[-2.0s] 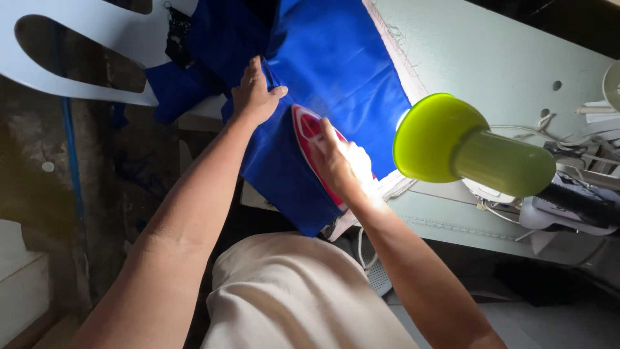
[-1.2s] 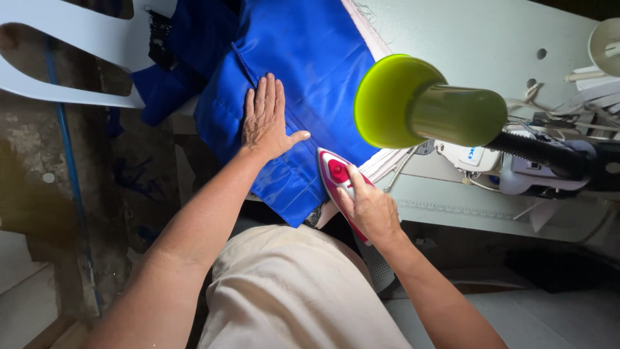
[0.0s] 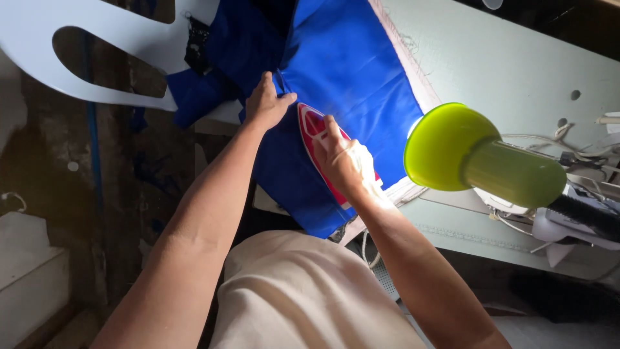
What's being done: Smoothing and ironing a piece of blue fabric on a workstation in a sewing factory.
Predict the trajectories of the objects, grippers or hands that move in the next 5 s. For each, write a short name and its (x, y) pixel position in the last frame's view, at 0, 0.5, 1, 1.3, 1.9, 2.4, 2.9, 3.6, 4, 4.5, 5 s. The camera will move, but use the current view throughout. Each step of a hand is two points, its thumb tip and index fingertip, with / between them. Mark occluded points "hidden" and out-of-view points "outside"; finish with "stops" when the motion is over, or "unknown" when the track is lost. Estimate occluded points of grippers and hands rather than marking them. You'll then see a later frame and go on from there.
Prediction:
red and white clothes iron: (331, 155) (335, 163) (333, 157) (360, 194) (350, 182) (367, 207) (339, 165) (350, 183) (365, 199) (337, 166) (375, 218)
large blue satin fabric: (334, 97) (334, 102) (334, 102) (331, 111) (326, 119) stops
left hand: (293, 95)/(271, 75) (293, 93)/(269, 74) (292, 92)/(274, 80) (292, 93)/(271, 77) (321, 124)/(305, 95) (327, 138)/(305, 96) (282, 122)/(288, 80) (314, 120)/(297, 83) (321, 131)/(301, 88) (304, 110)/(293, 79) (335, 144)/(313, 95)
right hand: (314, 144)/(327, 119) (321, 150)/(334, 126) (319, 145)/(333, 119) (348, 187)/(361, 163) (335, 172)/(347, 147) (357, 200)/(367, 175) (325, 156)/(337, 135) (334, 170)/(349, 148) (352, 193)/(363, 169) (322, 151)/(335, 132) (361, 208)/(377, 186)

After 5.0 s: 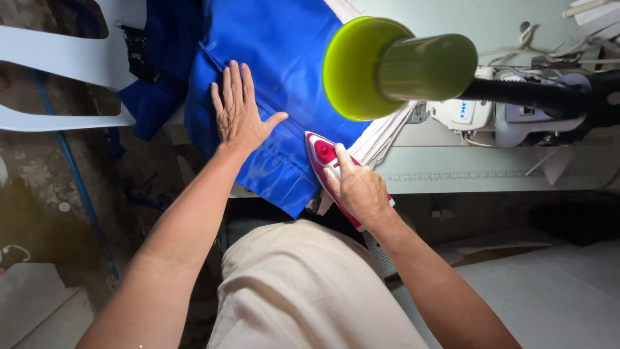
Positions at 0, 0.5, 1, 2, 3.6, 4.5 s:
red and white clothes iron: (341, 178) (362, 202) (511, 202) (507, 184) stops
large blue satin fabric: (276, 92) (276, 92) (276, 92) (269, 91) (297, 98) (292, 81)
folded pale pink pressing cloth: (380, 138) (380, 138) (380, 138) (364, 153) hidden hidden
left hand: (287, 114)/(247, 68) (312, 182)/(319, 140) (310, 179)/(320, 143) (250, 24)/(254, 11) unknown
right hand: (326, 172)/(338, 145) (351, 194)/(359, 170) (508, 199)/(533, 220) (365, 156)/(370, 155) (437, 231)/(436, 236) (267, 173)/(300, 153)

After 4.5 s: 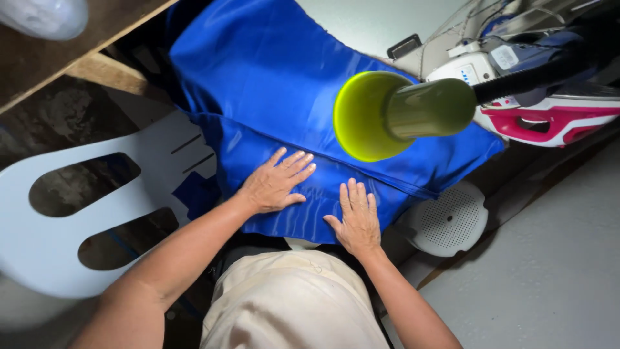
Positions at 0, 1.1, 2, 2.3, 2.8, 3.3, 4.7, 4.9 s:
red and white clothes iron: (547, 121) (547, 121) (547, 121) (547, 121) (547, 121) (547, 121) (547, 121) (562, 114)
translucent spray bottle with black nozzle: (46, 15) (273, 169) (303, 218) (325, 231) (361, 254) (366, 256) hidden hidden
left hand: (306, 200)/(313, 166) (289, 185)/(263, 162) (314, 225)/(288, 201) (341, 241)/(316, 212) (382, 263)/(360, 232) (381, 268)/(360, 232) (305, 167)/(300, 157) (376, 172)/(368, 169)
right hand: (324, 217)/(343, 186) (275, 209)/(301, 151) (275, 177)/(278, 176) (307, 183)/(309, 185) (355, 199)/(353, 208) (360, 201)/(359, 211) (530, 144)/(568, 148) (542, 118)/(568, 129)

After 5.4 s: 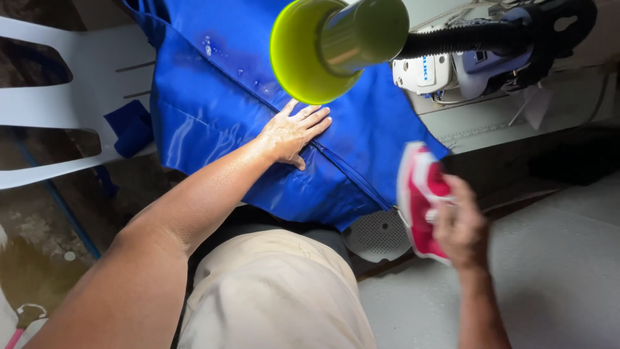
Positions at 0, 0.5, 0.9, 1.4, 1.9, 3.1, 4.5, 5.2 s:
red and white clothes iron: (428, 204) (348, 174) (331, 157) (338, 160) (320, 147) (265, 118) (300, 142) (239, 97)
left hand: (299, 171)/(331, 119) (305, 144)/(311, 106) (283, 135)/(290, 92) (288, 132)/(293, 128) (277, 130)/(276, 110) (237, 108)/(219, 68) (246, 88)/(205, 59) (214, 71)/(209, 66)
right hand: (444, 201)/(449, 178) (338, 165)/(338, 145) (324, 155)/(324, 134) (333, 161)/(335, 141) (312, 146)/(316, 125) (259, 109)/(267, 88) (302, 140)/(310, 117) (242, 97)/(254, 76)

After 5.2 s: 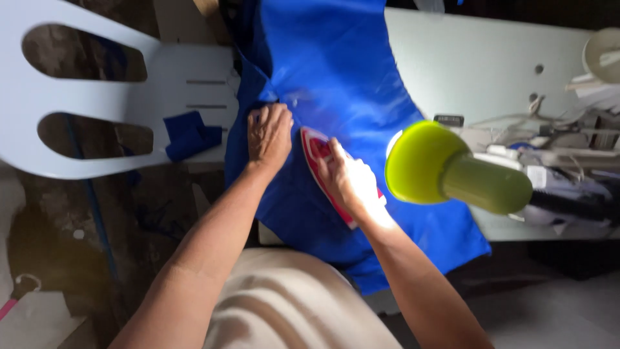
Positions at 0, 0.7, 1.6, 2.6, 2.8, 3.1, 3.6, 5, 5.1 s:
red and white clothes iron: (336, 176) (345, 187) (344, 189) (330, 167) (335, 178) (353, 199) (346, 185) (356, 199) (355, 203)
left hand: (292, 122)/(290, 117) (310, 131)/(291, 114) (303, 135)/(290, 113) (288, 126)/(291, 114) (288, 127)/(290, 116) (300, 128)/(290, 116) (300, 125)/(295, 110) (301, 136)/(299, 121) (297, 134)/(296, 126)
right hand: (321, 160)/(332, 141) (328, 168)/(338, 151) (329, 176)/(338, 156) (312, 150)/(326, 132) (316, 159)/(328, 143) (340, 183)/(350, 166) (327, 172)/(337, 152) (338, 187)/(347, 166) (339, 188)/(348, 168)

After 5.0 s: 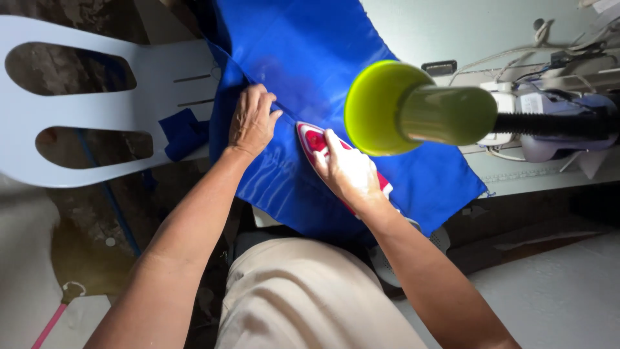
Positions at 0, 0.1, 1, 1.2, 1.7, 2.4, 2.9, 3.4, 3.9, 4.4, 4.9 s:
red and white clothes iron: (339, 167) (338, 171) (314, 145) (327, 160) (327, 153) (384, 221) (424, 275) (441, 274) (370, 203) (340, 178) (332, 175)
large blue satin fabric: (315, 111) (315, 111) (315, 111) (315, 111) (315, 111) (315, 111) (315, 111) (328, 140) (321, 139) (313, 127) (313, 127)
left hand: (280, 113)/(274, 98) (275, 112)/(272, 104) (270, 113)/(267, 104) (271, 110)/(266, 102) (280, 111)/(269, 98) (308, 133)/(269, 96) (362, 200)/(370, 168) (383, 193)/(381, 194) (299, 150)/(300, 142) (278, 152)/(282, 133) (273, 150)/(271, 129)
right hand: (316, 156)/(326, 134) (318, 157)/(327, 136) (290, 132)/(304, 113) (305, 143)/(318, 124) (301, 140)/(312, 118) (376, 208)/(383, 190) (437, 262)/(442, 245) (460, 265)/(464, 246) (357, 195)/(360, 175) (317, 174)/(324, 150) (305, 167)/(315, 142)

